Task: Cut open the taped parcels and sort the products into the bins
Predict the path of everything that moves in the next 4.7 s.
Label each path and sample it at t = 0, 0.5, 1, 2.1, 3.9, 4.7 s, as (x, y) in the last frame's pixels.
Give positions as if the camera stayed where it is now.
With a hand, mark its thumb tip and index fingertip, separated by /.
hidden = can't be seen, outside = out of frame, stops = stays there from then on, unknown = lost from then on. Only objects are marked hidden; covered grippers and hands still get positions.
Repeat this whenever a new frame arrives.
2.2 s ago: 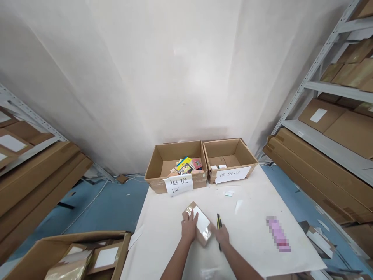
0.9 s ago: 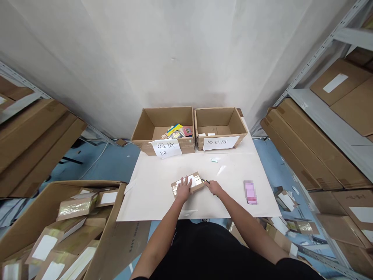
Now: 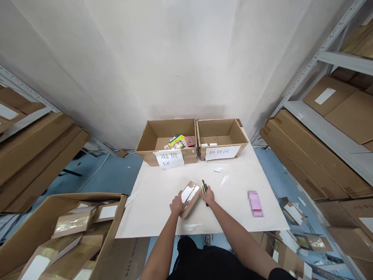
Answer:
small oblong cardboard parcel: (188, 198) (191, 198) (191, 197) (191, 197) (196, 202) (187, 183)
black and yellow utility knife: (205, 192) (222, 203) stops
translucent white wrapping sheet: hidden hidden hidden hidden (196, 199) (185, 184)
left hand: (189, 201)/(181, 191) (190, 197)/(181, 193) (191, 197)/(182, 193) (184, 200)/(185, 204) (197, 223)/(193, 213) (184, 200)/(184, 199)
right hand: (199, 191)/(205, 190) (221, 197)/(222, 199) (197, 195)/(200, 188) (192, 203)/(198, 188) (199, 183)/(197, 180) (184, 195)/(183, 186)

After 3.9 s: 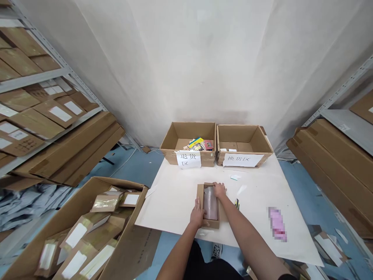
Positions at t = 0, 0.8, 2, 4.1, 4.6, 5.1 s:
small oblong cardboard parcel: (209, 205) (201, 185) (185, 183) (167, 181) stops
translucent white wrapping sheet: (210, 202) (200, 185) (181, 183) (211, 196) stops
left hand: (209, 227)/(205, 216) (198, 201)/(198, 199) (178, 198)/(180, 194) (186, 198)/(188, 195) (200, 198)/(200, 199) (203, 205)/(204, 202)
right hand: (214, 187)/(212, 183) (198, 195)/(198, 187) (182, 182)/(181, 179) (203, 213)/(202, 199) (205, 215)/(203, 200) (209, 212)/(208, 201)

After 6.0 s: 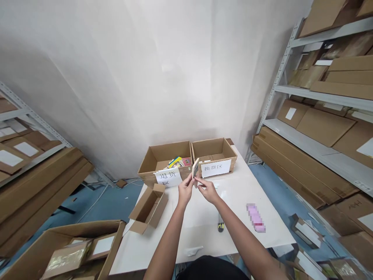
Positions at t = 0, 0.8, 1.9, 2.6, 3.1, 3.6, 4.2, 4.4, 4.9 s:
small oblong cardboard parcel: (148, 208) (148, 208) (148, 208) (148, 208) (151, 210) (159, 215) (212, 191) (259, 211) outside
translucent white wrapping sheet: (199, 212) (199, 212) (199, 216) (193, 213) (169, 182) (161, 211) (207, 187) (249, 201) outside
left hand: (195, 179)/(193, 172) (184, 174)/(183, 169) (184, 216)/(186, 212) (197, 230)/(200, 219) (147, 228)/(146, 221) (150, 238)/(152, 235) (203, 217)/(203, 216) (247, 238)/(246, 234) outside
right hand: (197, 186)/(194, 180) (196, 172)/(198, 165) (209, 204)/(207, 201) (196, 212)/(195, 214) (164, 194)/(162, 192) (151, 228)/(149, 227) (211, 224)/(210, 219) (258, 249)/(256, 244) outside

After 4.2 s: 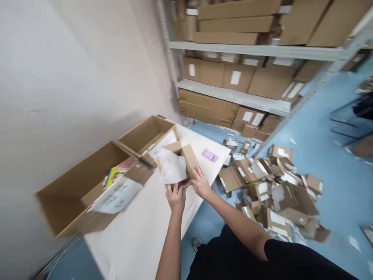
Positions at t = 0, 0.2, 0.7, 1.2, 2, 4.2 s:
small oblong cardboard parcel: (178, 164) (213, 149) (301, 150) (304, 160) hidden hidden
translucent white wrapping sheet: (172, 166) (207, 148) (287, 150) hidden hidden hidden
left hand: (185, 187)/(184, 186) (216, 169)/(215, 167) (284, 163)/(290, 164) (265, 151)/(271, 143) (156, 259)/(141, 253) outside
right hand: (194, 184)/(191, 183) (224, 168)/(222, 166) (299, 171)/(296, 167) (286, 157)/(285, 151) (161, 232)/(147, 227) outside

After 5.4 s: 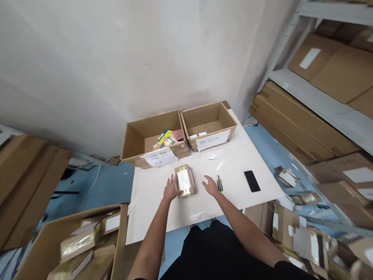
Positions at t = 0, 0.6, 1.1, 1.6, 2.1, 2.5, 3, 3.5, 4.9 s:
black and yellow utility knife: (220, 184) (220, 184) (221, 185) (205, 177) (196, 182) (203, 201) (212, 195) (207, 179) (205, 194)
cardboard parcel with shiny yellow tape: (185, 180) (193, 177) (195, 184) (194, 186) (190, 188) (193, 187) (194, 187) (185, 189) (185, 189)
left hand: (184, 191)/(176, 176) (190, 187)/(183, 173) (191, 194)/(186, 180) (194, 197)/(188, 179) (194, 197)/(189, 179) (194, 197)/(191, 179) (195, 198)/(194, 180) (188, 193)/(187, 183) (183, 188)/(182, 179)
right hand: (204, 182)/(204, 176) (247, 186)/(246, 182) (221, 186)/(222, 181) (204, 179)/(205, 172) (194, 186)/(192, 175) (200, 206)/(198, 195) (205, 194)/(216, 187) (202, 175)/(205, 174) (199, 189)/(204, 192)

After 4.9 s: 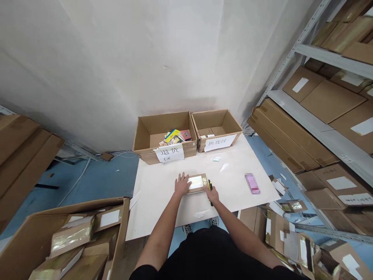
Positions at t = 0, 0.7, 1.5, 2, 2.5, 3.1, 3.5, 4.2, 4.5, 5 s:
black and yellow utility knife: (210, 191) (203, 191) (206, 190) (207, 193) (201, 190) (195, 186) (192, 190) (179, 178) (186, 180) (199, 184)
cardboard parcel with shiny yellow tape: (194, 184) (189, 183) (185, 186) (185, 186) (197, 184) (183, 182) stops
left hand: (190, 183)/(189, 176) (186, 193)/(189, 178) (189, 191)/(187, 180) (186, 186)/(184, 178) (194, 196)/(196, 188) (180, 191)/(174, 186) (177, 187)/(171, 177) (180, 192)/(175, 178) (180, 191)/(174, 178) (183, 190)/(177, 182)
right hand: (205, 186)/(209, 189) (196, 190)/(203, 188) (201, 183)/(204, 190) (201, 187)/(204, 192) unknown

